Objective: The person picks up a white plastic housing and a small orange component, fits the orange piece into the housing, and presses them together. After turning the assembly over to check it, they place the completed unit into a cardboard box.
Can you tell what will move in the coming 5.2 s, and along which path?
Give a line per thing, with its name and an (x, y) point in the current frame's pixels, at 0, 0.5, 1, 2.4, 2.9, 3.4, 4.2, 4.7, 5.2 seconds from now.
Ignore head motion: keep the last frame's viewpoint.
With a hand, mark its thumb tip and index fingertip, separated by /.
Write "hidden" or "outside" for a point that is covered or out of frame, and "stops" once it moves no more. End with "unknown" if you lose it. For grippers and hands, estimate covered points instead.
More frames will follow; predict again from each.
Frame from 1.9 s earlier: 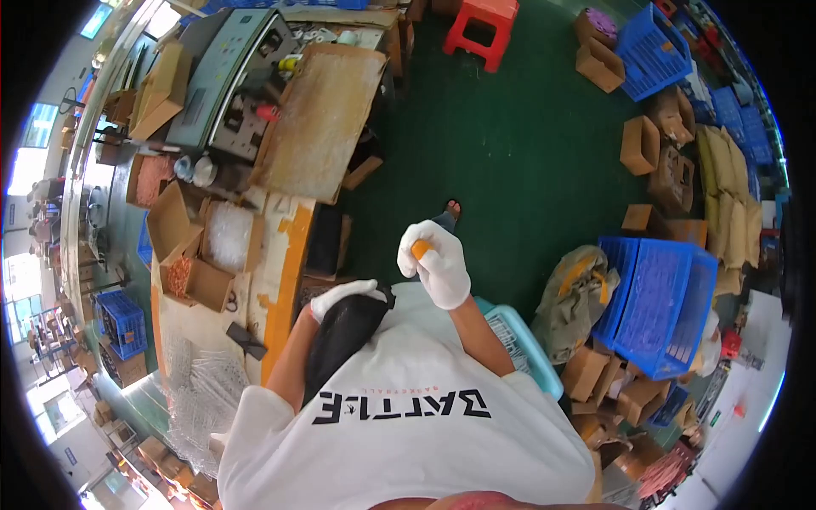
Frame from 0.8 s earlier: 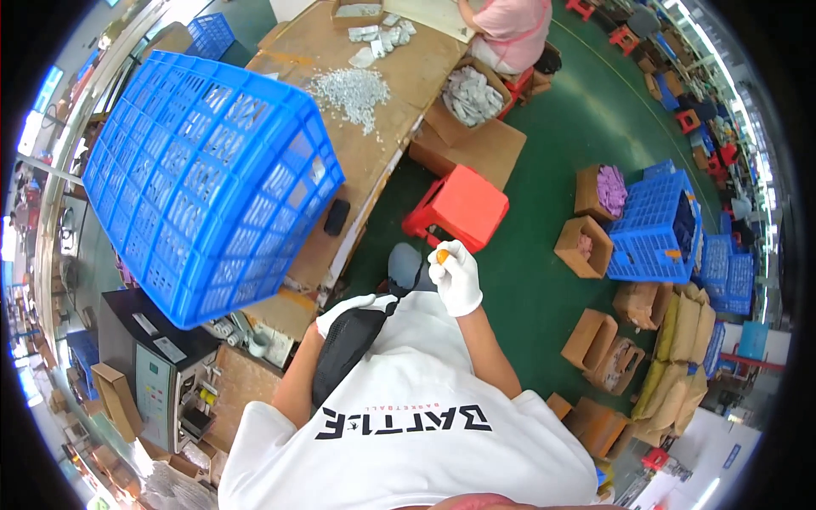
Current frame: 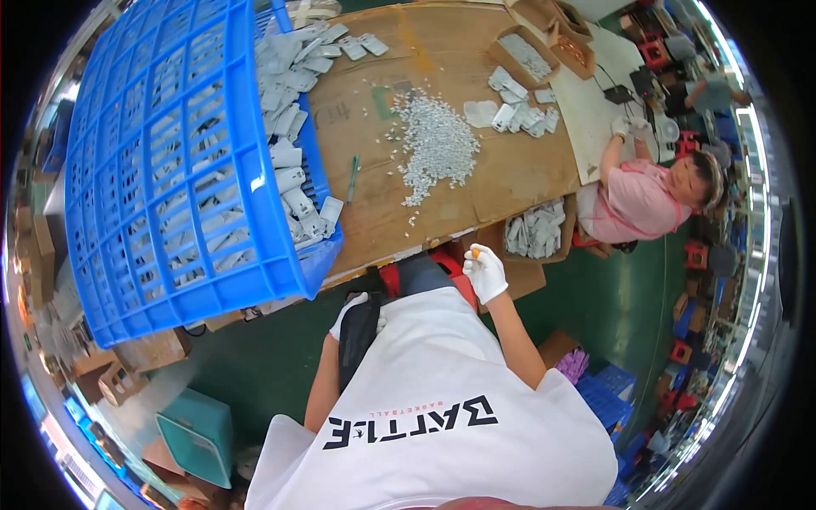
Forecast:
black bag: (358, 334) (397, 310) (399, 319) (203, 311) (223, 297) (230, 293) (253, 298) stops
white plastic housing: (329, 215) (329, 215) (329, 215) (329, 215) (329, 215) (329, 215) (360, 211) (379, 208) (426, 218)
small orange rubber piece: (476, 252) (500, 196) (484, 182) (472, 182) (478, 189) (429, 179) (438, 185) (444, 189) (439, 208)
left hand: (363, 290)/(378, 309) (394, 299)/(398, 291) (398, 309)/(390, 293) (167, 331)/(160, 315) (189, 283)/(184, 301) (208, 295)/(191, 311) (318, 194)/(314, 196) (357, 210)/(360, 197) (412, 212)/(404, 192)
right hand: (477, 252)/(473, 246) (499, 196)/(496, 189) (486, 184)/(483, 177) (474, 183)/(470, 177) (480, 191)/(478, 184) (431, 179)/(428, 177) (432, 189)/(433, 187) (444, 192)/(442, 185) (442, 208)/(440, 203)

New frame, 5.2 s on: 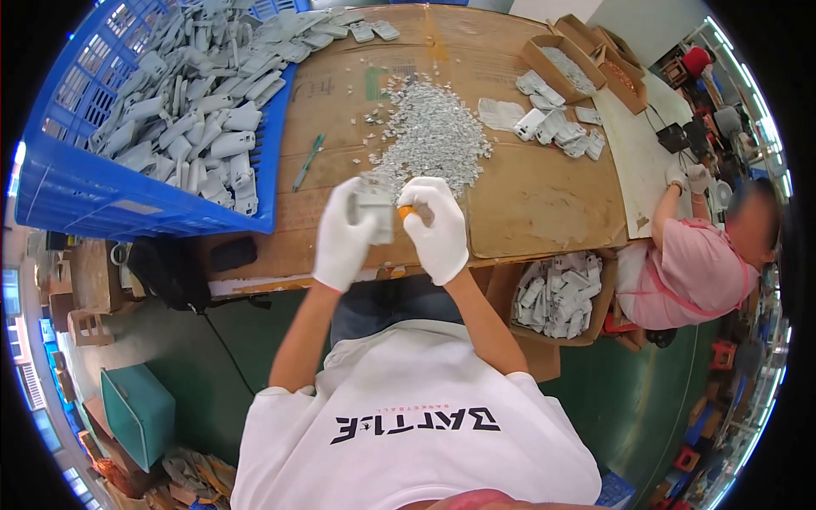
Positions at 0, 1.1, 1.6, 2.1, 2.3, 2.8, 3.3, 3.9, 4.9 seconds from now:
white plastic housing: (375, 214) (406, 233) (403, 243) (408, 255) (404, 260) (408, 259) (414, 254) (416, 255) (411, 261)
small orange rubber piece: (407, 212) (422, 232) (420, 241) (426, 250) (428, 257) (428, 256) (433, 251) (435, 256) (433, 258)
left hand: (368, 211)/(363, 181) (407, 234)/(407, 224) (402, 240)/(401, 234) (411, 250)/(408, 246) (410, 251)/(406, 247) (415, 253)/(414, 245) (422, 264)/(424, 242) stops
right hand: (413, 214)/(408, 202) (427, 232)/(426, 204) (421, 242)/(413, 223) (427, 253)/(421, 244) (429, 260)/(416, 239) (430, 260)/(422, 238) (435, 253)/(433, 238) stops

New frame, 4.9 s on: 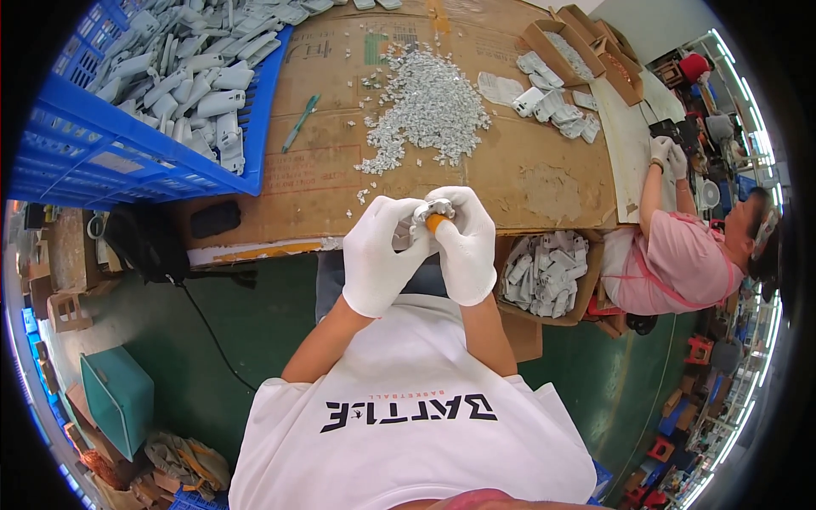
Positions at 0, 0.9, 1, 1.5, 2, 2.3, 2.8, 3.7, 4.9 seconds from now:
white plastic housing: (428, 214) (428, 210) (429, 210) (423, 204) (456, 177) (545, 171) (625, 174) stops
white plastic housing: hidden hidden hidden hidden hidden hidden hidden (291, 101) (357, 198)
small orange rubber piece: (435, 222) (428, 218) (429, 218) (448, 213) (510, 195) (533, 189) (488, 185) (389, 180) hidden
left hand: (423, 226)/(421, 207) (426, 230)/(422, 204) (426, 229)/(422, 203) (417, 209)/(413, 185) (440, 194)/(437, 173) (371, 171)/(376, 168) (253, 145)/(234, 127) (293, 111)/(283, 96) (360, 197)/(351, 173)
right hand: (435, 223)/(432, 201) (432, 219)/(430, 199) (432, 218)/(431, 200) (444, 219)/(450, 179) (448, 219)/(455, 201) (536, 190)/(546, 184) (606, 171)/(620, 168) (398, 179)/(389, 172) (399, 182)/(395, 177)

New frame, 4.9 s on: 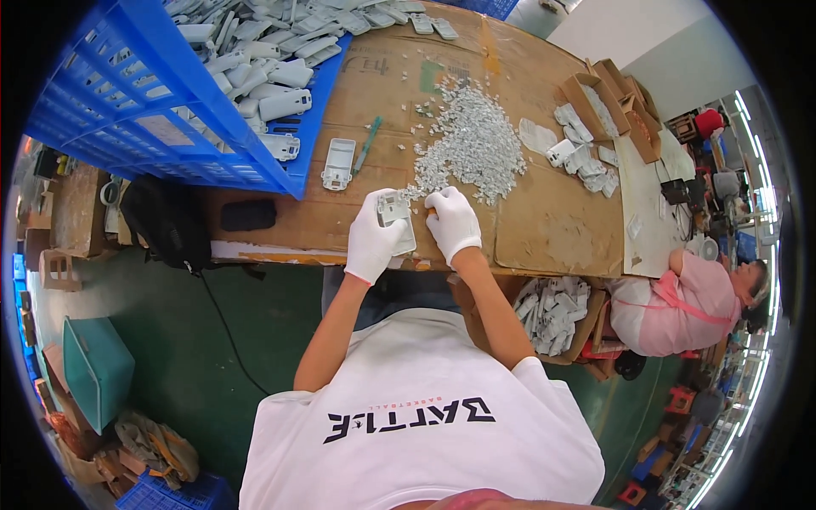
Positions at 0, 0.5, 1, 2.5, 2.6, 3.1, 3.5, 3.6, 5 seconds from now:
white plastic housing: (396, 219) (417, 214) (425, 216) (384, 213) (379, 214) (359, 237) (345, 234) (346, 236) (354, 230)
small orange rubber piece: hidden (424, 213) (424, 214) (391, 218) (385, 222) hidden hidden hidden (392, 191)
left hand: (400, 219)/(394, 194) (421, 215)/(415, 194) (423, 224)/(427, 200) (377, 213)/(384, 203) (370, 214)/(374, 205) (354, 221)/(362, 209) (339, 218)/(346, 209) (341, 219)/(347, 210) (353, 212)/(349, 200)
right hand: (434, 211)/(432, 205) (426, 217)/(424, 207) (428, 213)/(436, 195) (394, 219)/(402, 199) (390, 224)/(395, 203) (385, 156)/(374, 149) (366, 145)/(384, 150) (364, 146)/(383, 150) (393, 184)/(383, 175)

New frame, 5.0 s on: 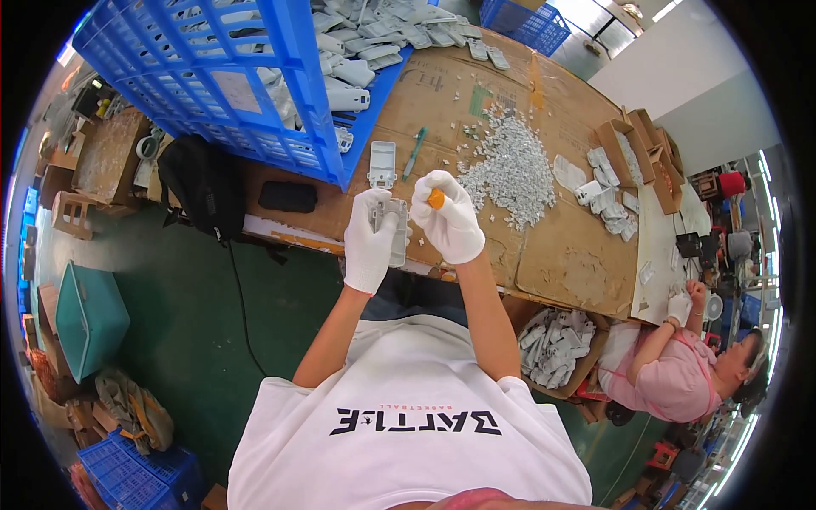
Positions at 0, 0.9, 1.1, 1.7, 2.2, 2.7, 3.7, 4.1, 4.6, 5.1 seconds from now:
white plastic housing: (393, 229) (386, 209) (386, 196) (389, 192) (378, 200) stops
small orange rubber piece: (436, 199) (434, 214) (439, 208) (424, 216) (427, 227) (431, 237) (433, 253) (437, 264) (441, 272) (449, 271)
left hand: (393, 214)/(390, 202) (381, 203)/(380, 184) (380, 195)/(380, 181) (387, 192)/(389, 183) (409, 231)/(412, 215) (417, 247)/(422, 225) (416, 261)/(410, 248) (422, 273)/(422, 255) (422, 274)/(426, 266) (431, 264)/(433, 261)
right hand: (439, 193)/(430, 183) (438, 212)/(434, 200) (443, 206)/(435, 201) (421, 214)/(426, 199) (425, 233)/(432, 215) (424, 244)/(433, 227) (425, 259)/(444, 249) (436, 277)/(452, 265) (438, 283)/(451, 274) (447, 286)/(451, 275)

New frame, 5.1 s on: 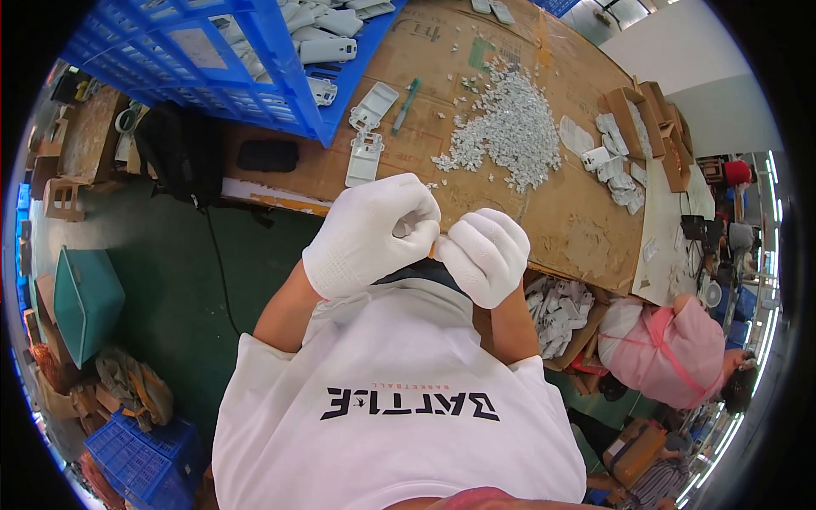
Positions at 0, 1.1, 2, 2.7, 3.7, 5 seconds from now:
small orange rubber piece: (440, 237) (456, 220) (449, 208) (461, 214) (476, 215) (487, 228)
left hand: (420, 228)/(422, 225) (408, 214)/(409, 210) (437, 208)/(428, 202) (426, 208)/(432, 206) (453, 219)/(472, 184) (470, 238)/(457, 234)
right hand: (438, 253)/(442, 242) (443, 230)/(459, 231) (451, 233)/(458, 220) (472, 215)/(493, 223) (490, 209)/(505, 191) (497, 228)/(495, 218)

